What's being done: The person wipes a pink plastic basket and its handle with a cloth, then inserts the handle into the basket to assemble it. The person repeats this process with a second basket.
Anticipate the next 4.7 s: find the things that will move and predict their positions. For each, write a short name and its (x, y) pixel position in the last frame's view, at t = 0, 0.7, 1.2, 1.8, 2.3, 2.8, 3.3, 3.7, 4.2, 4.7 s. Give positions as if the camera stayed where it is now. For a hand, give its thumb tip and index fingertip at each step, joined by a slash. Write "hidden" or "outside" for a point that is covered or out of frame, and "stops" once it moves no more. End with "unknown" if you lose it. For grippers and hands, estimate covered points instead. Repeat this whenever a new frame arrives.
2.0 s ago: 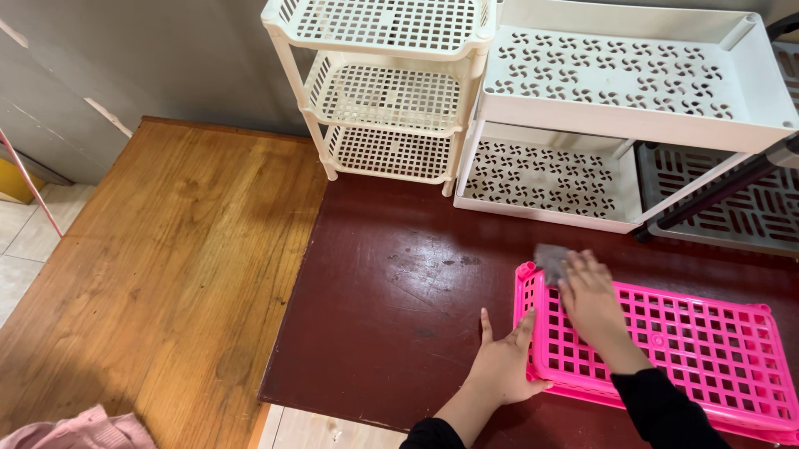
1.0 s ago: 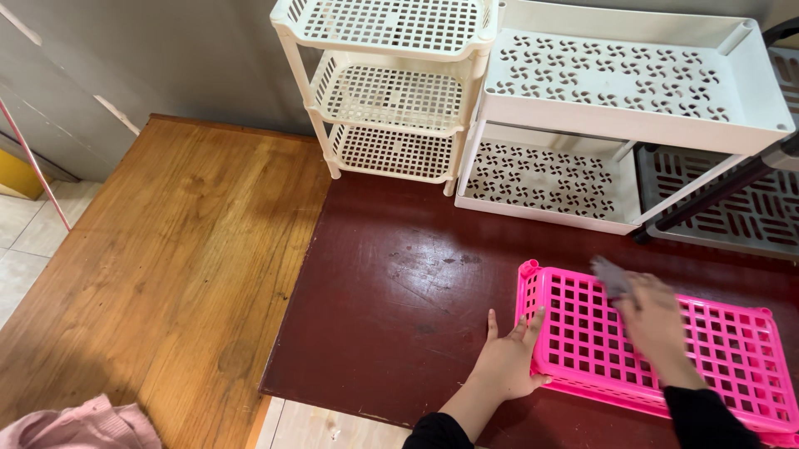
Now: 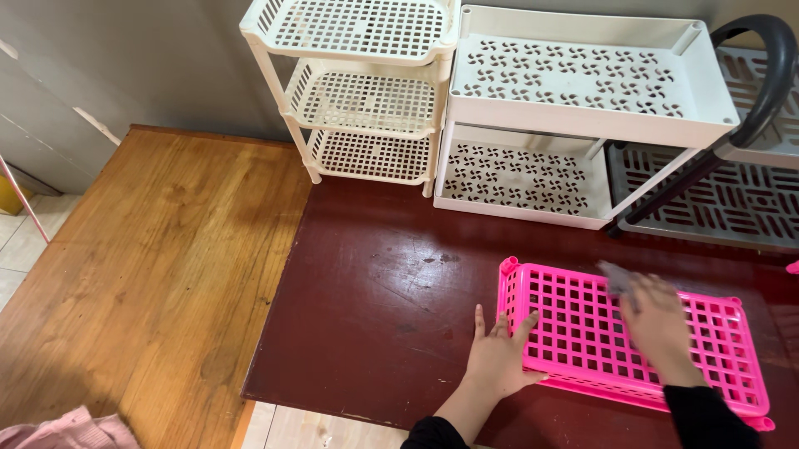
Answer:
grey cloth: (622, 283) (698, 295) (717, 317) (696, 306) (677, 269) (710, 289) (731, 317) (740, 348) (739, 351) (665, 370)
left hand: (547, 380)/(532, 312) (552, 380)/(531, 312) (613, 373)/(576, 310) (631, 382)/(608, 323) (632, 381)/(608, 324) (631, 382)/(608, 320) (629, 383)/(606, 323) (630, 383)/(608, 322) (614, 395)/(603, 324) (561, 381)/(574, 327)
right hand: (623, 295)/(628, 279) (694, 307)/(709, 288) (706, 340)/(722, 309) (689, 323)/(698, 312) (680, 292)/(688, 274) (718, 301)/(726, 284) (730, 331)/(743, 310) (747, 368)/(758, 345) (744, 371)/(760, 350) (665, 384)/(679, 358)

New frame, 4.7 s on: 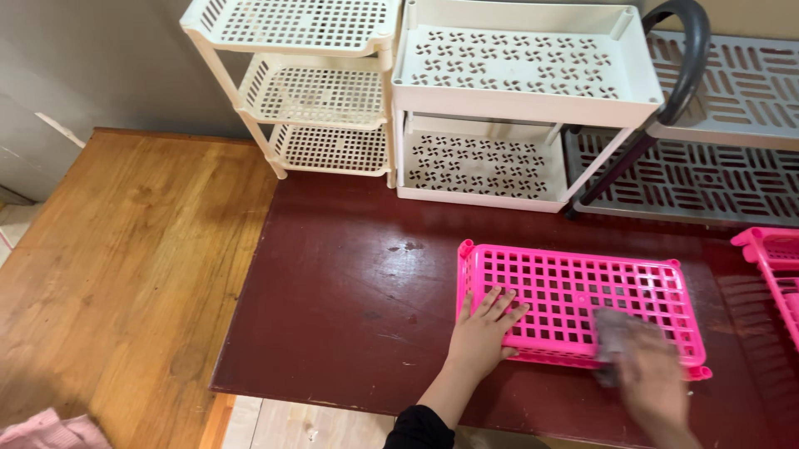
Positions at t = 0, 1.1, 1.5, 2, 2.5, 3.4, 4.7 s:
pink plastic lattice basket: (581, 306) (573, 304) (569, 300) (572, 302) (572, 304) (576, 303) (602, 297)
grey cloth: (615, 339) (599, 317) (508, 313) (524, 316) (580, 320) (658, 323) (757, 289)
left hand: (517, 356)/(527, 303) (488, 351)/(488, 289) (481, 348)/(468, 281) (472, 355)/(461, 286) (472, 355)/(460, 294) (476, 351)/(461, 298) (482, 281)/(460, 267)
right hand: (616, 352)/(628, 327) (595, 330)/(612, 312) (502, 342)/(514, 314) (523, 333)/(535, 318) (571, 338)/(587, 318) (648, 332)/(681, 322) (781, 280)/(756, 275)

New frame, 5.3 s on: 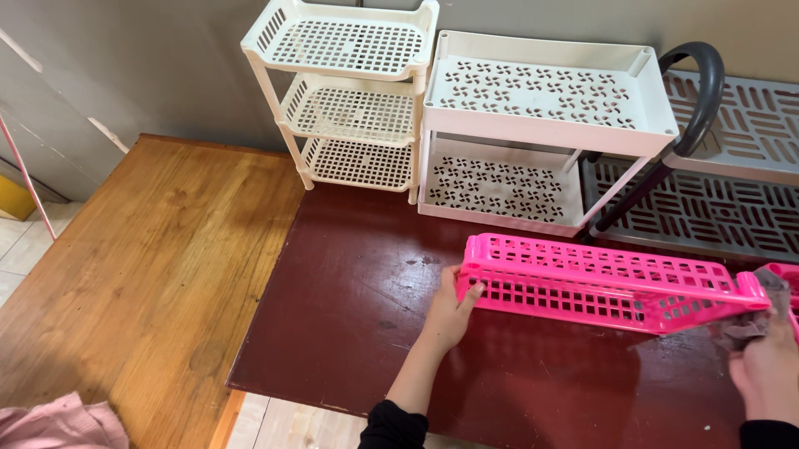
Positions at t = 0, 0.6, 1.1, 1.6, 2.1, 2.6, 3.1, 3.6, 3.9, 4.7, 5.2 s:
pink plastic lattice basket: (609, 282) (525, 285) (489, 282) (488, 286) (491, 286) (501, 288) stops
grey cloth: (759, 314) (660, 295) (611, 283) (615, 292) (771, 367) (726, 344) outside outside outside outside (793, 321)
left hand: (477, 284)/(463, 266) (413, 260)/(410, 236) (385, 259)/(382, 232) (395, 267)/(377, 238) (566, 306)/(542, 265) (671, 365)/(650, 322) (688, 375)/(669, 333) (761, 393)/(734, 344) (795, 403)/(776, 343) (777, 394)/(769, 344) (770, 402)/(767, 352)
right hand: (769, 315)/(755, 294) (670, 288)/(659, 288) (617, 279)/(610, 281) (618, 290)/(613, 285) (773, 384)/(775, 348) (733, 363)/(733, 335) outside outside outside/(781, 329) outside/(797, 294) (798, 303)/(788, 294)

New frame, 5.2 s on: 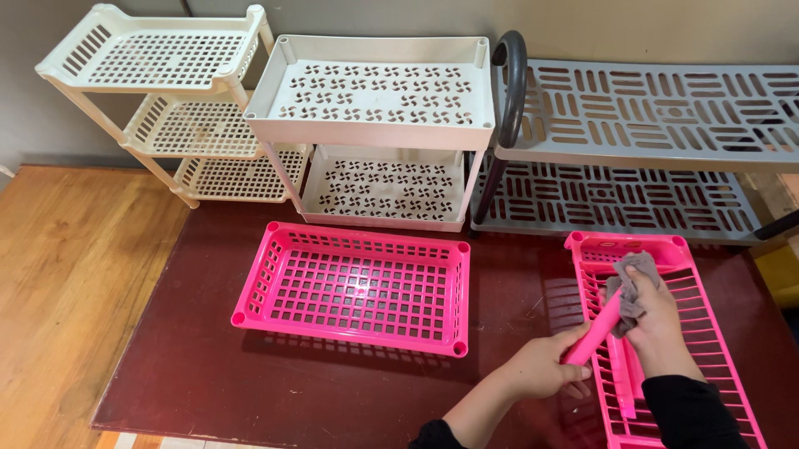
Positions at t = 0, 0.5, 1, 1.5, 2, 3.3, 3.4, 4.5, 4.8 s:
grey cloth: (632, 287) (614, 292) (595, 300) (623, 289) (604, 292) (570, 319) (586, 310) (583, 310) (559, 326)
pink plastic tube handle: (602, 324) (589, 321) (581, 307) (582, 307) (584, 293) (578, 290) (580, 298) (568, 312) (561, 299)
left hand: (586, 373)/(591, 323) (579, 363)/(584, 320) (570, 347)/(561, 317) (557, 334)/(557, 319) (559, 328)/(554, 319) (552, 334)/(535, 315) (551, 338)/(534, 319) (543, 345)/(525, 327) (542, 336)/(527, 321)
right hand: (632, 270)/(629, 261) (600, 274)/(598, 268) (591, 281)/(588, 279) (629, 268)/(619, 268) (603, 271)/(591, 270) (557, 313)/(556, 300) (579, 295)/(573, 288) (575, 294)/(569, 290) (550, 317)/(553, 301)

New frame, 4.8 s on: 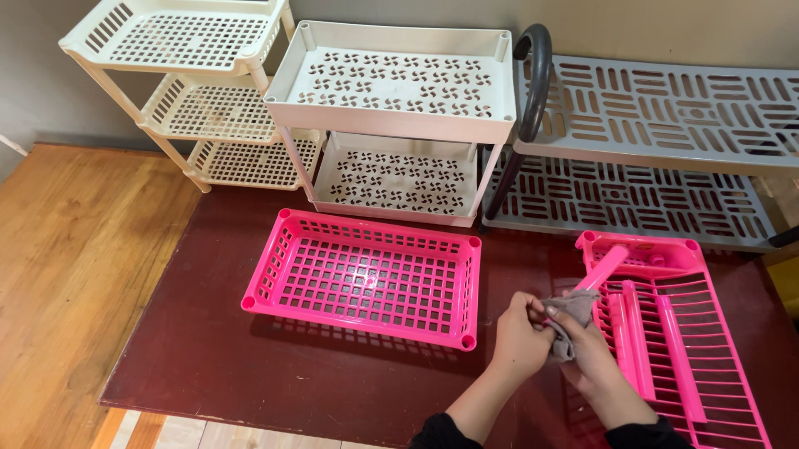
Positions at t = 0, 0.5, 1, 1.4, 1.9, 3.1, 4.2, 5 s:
grey cloth: (571, 321) (568, 319) (567, 314) (574, 316) (565, 322) (619, 303) (589, 315) (604, 314)
pink plastic tube handle: (584, 287) (580, 283) (581, 281) (586, 287) (577, 283) (604, 301) (601, 295) (599, 305)
left hand: (553, 329)/(539, 313) (556, 328)/(539, 325) (553, 330)/(538, 326) (556, 331)/(540, 328) (550, 333)/(534, 328) (556, 340)/(535, 336) (558, 325)/(544, 328) (554, 330)/(536, 333)
right hand: (561, 311)/(565, 296) (560, 300)/(554, 299) (556, 302)/(552, 297) (568, 301)/(563, 297) (554, 308)/(559, 294) (614, 283)/(606, 280) (583, 294)/(571, 293) (595, 294)/(591, 290)

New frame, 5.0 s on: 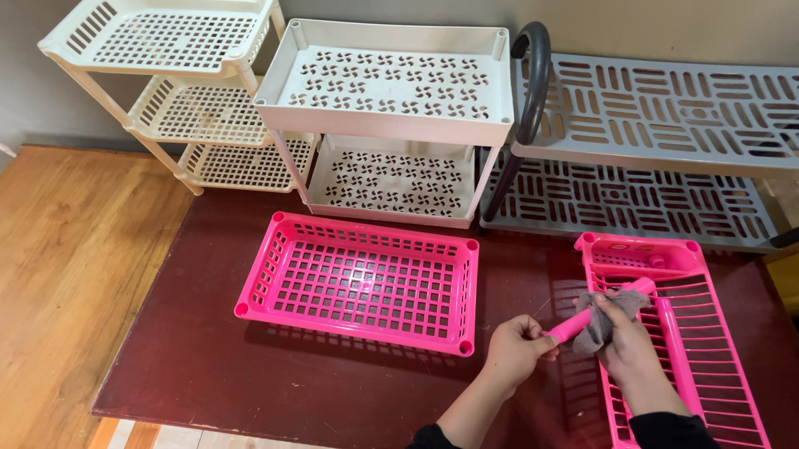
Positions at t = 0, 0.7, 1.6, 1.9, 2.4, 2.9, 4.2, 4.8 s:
grey cloth: (604, 319) (568, 346) (581, 328) (591, 319) (522, 333) (498, 329) (536, 300) (517, 297)
pink plastic tube handle: (599, 311) (587, 303) (588, 309) (579, 310) (542, 295) (516, 287) (492, 307) (456, 292)
left hand: (554, 337)/(536, 339) (554, 347)/(544, 345) (543, 342)/(544, 325) (531, 342)/(533, 329) (498, 329)/(496, 326) (470, 319)/(476, 328) (444, 329)/(437, 321) (399, 295)/(400, 292)
right hand: (595, 299)/(591, 294) (564, 331)/(562, 316) (579, 304)/(573, 303) (587, 297)/(585, 292) (516, 319)/(525, 300) (489, 314)/(503, 290) (532, 276)/(532, 276) (517, 275)/(520, 267)

